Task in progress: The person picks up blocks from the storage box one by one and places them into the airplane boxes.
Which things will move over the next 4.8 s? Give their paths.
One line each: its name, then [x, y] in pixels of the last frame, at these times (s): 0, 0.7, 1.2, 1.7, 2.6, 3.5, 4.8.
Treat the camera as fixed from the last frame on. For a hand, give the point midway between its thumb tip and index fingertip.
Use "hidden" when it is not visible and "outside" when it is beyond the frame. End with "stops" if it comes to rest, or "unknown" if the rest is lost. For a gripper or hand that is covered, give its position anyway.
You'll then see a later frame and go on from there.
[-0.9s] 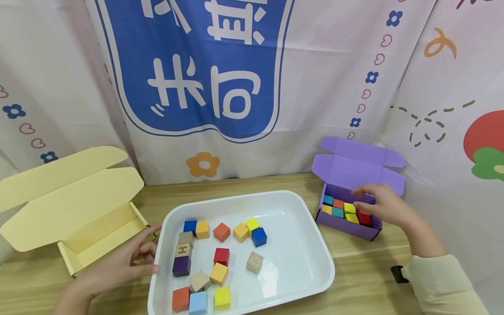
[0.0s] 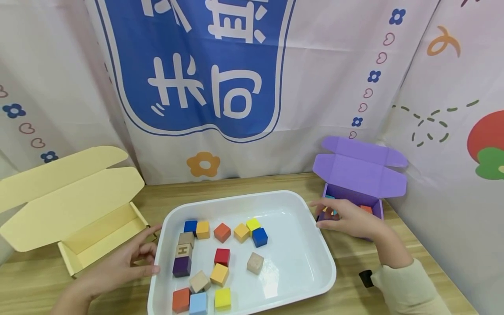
plain wooden cube: [199, 282] [199, 282] [199, 282] [199, 282] [199, 282] [202, 284] [184, 258]
left hand: [155, 244] [155, 243] [170, 227] [204, 256] [201, 281] [199, 288] [181, 256]

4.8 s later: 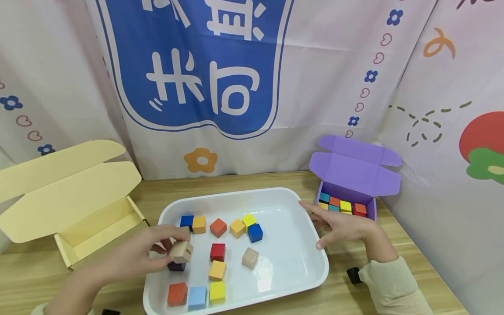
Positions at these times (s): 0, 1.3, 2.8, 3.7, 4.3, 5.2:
plain wooden cube: [180, 252] [121, 212] hidden hidden [135, 220] [135, 220]
left hand: [177, 250] [114, 210] [126, 214] [144, 215] [207, 262] [214, 271]

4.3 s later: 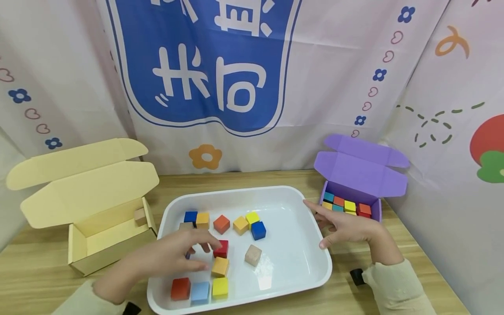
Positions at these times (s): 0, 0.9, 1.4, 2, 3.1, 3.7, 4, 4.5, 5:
light orange cube: [220, 267] [221, 268] [221, 268] [208, 250] [131, 217] [139, 225] [141, 227] stops
left hand: [211, 258] [217, 268] [216, 270] [201, 253] [123, 219] [130, 228] [134, 230] stops

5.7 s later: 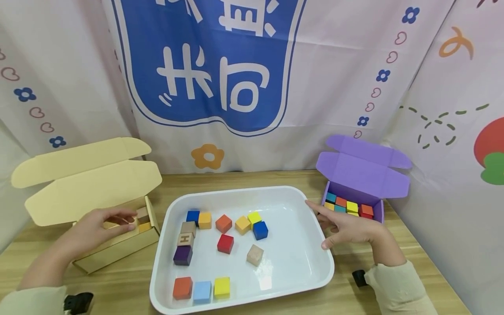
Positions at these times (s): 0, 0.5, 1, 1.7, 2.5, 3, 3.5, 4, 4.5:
orange-red cube: [183, 288] [183, 288] [183, 288] [183, 288] [183, 287] [183, 287] [184, 286] [188, 281] [183, 270]
left hand: [131, 221] [129, 204] [167, 211] [191, 259] [184, 285] [178, 288] [178, 287] [184, 282] [177, 271]

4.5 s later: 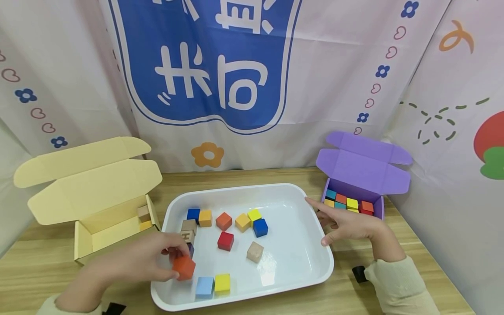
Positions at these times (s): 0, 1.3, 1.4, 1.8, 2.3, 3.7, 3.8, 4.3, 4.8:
orange-red cube: [184, 268] [117, 218] [117, 218] [122, 226] [130, 230] [134, 232] stops
left hand: [178, 268] [111, 218] [111, 218] [119, 227] [129, 234] [135, 224] [135, 222] [143, 218] [190, 247]

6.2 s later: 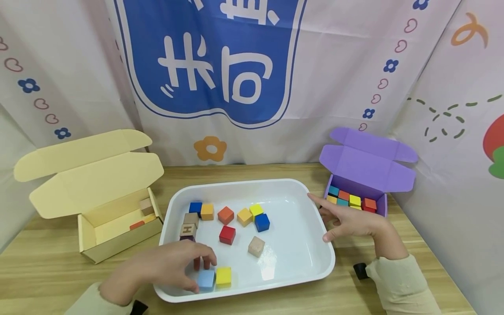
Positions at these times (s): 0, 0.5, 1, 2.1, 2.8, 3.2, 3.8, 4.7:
light blue cube: [206, 280] [206, 279] [206, 275] [176, 240] [131, 205] [134, 207] [136, 209] [146, 213]
left hand: [202, 280] [202, 281] [202, 274] [169, 240] [122, 206] [126, 207] [129, 211] [141, 214]

